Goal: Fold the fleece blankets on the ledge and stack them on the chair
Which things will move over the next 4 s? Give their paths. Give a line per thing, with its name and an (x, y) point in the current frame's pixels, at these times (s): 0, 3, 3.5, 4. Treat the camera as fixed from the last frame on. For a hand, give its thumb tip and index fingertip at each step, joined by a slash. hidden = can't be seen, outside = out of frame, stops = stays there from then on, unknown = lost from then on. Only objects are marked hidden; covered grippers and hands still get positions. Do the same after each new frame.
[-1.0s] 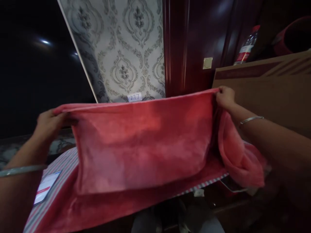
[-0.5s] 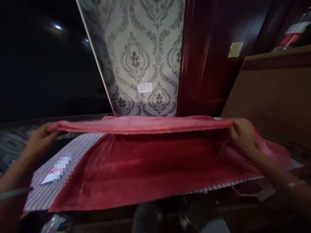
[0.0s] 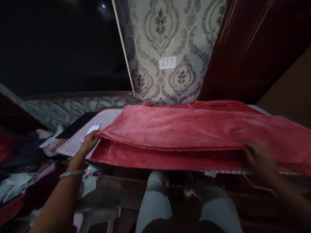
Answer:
pink fleece blanket: (187, 128) (154, 126) (156, 125) (157, 126)
left hand: (100, 136)/(100, 134) (138, 133)/(138, 131) stops
right hand: (243, 148)/(238, 145) (244, 139)/(247, 132) (257, 121)/(259, 117) (246, 137)/(252, 139)

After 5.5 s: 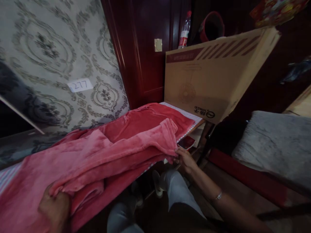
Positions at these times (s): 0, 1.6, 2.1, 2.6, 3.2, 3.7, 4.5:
pink fleece blanket: (92, 162) (104, 153) (104, 136) (104, 153) (106, 155) (107, 154) (109, 152)
left hand: (65, 190)/(62, 185) (20, 190)/(20, 171) (4, 144)/(15, 135) (83, 178)/(95, 168) (84, 188)/(91, 178) (116, 182)/(115, 172) (146, 157)/(150, 156)
right hand: (173, 150)/(174, 149) (200, 111)/(203, 110) (172, 73)/(177, 72) (184, 112)/(187, 115) (187, 126)/(192, 127) stops

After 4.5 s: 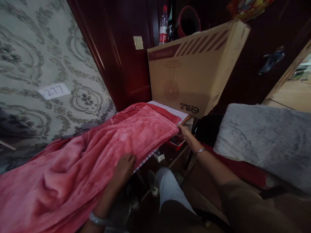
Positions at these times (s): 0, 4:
left hand: (131, 161)/(136, 160) (49, 210)/(58, 194)
right hand: (174, 125)/(177, 127) (168, 129)/(171, 129)

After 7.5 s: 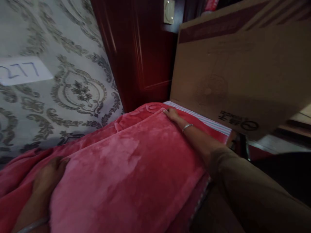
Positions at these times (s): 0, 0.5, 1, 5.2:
pink fleece blanket: (104, 178) (103, 174) (86, 204) (118, 175)
right hand: (163, 111)/(164, 112) (188, 135)/(188, 136) (193, 138)/(193, 135) (162, 111)/(162, 112)

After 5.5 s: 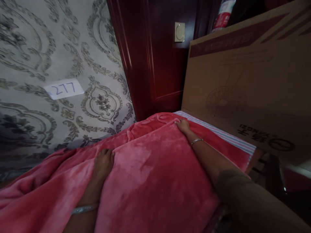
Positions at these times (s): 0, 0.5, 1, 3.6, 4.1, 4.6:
pink fleece blanket: (131, 184) (122, 189) outside outside outside outside
left hand: (112, 152)/(114, 150) (113, 151)/(116, 149) (95, 166)/(104, 167) (91, 209)/(83, 199) outside outside
right hand: (175, 122)/(176, 123) (201, 146)/(195, 141) unknown

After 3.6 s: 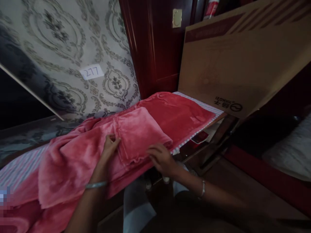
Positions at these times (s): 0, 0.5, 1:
left hand: (120, 137)/(115, 135) (126, 155)/(121, 152) (123, 154)/(120, 153)
right hand: (150, 155)/(144, 154) (167, 144)/(166, 134) (172, 145)/(167, 135)

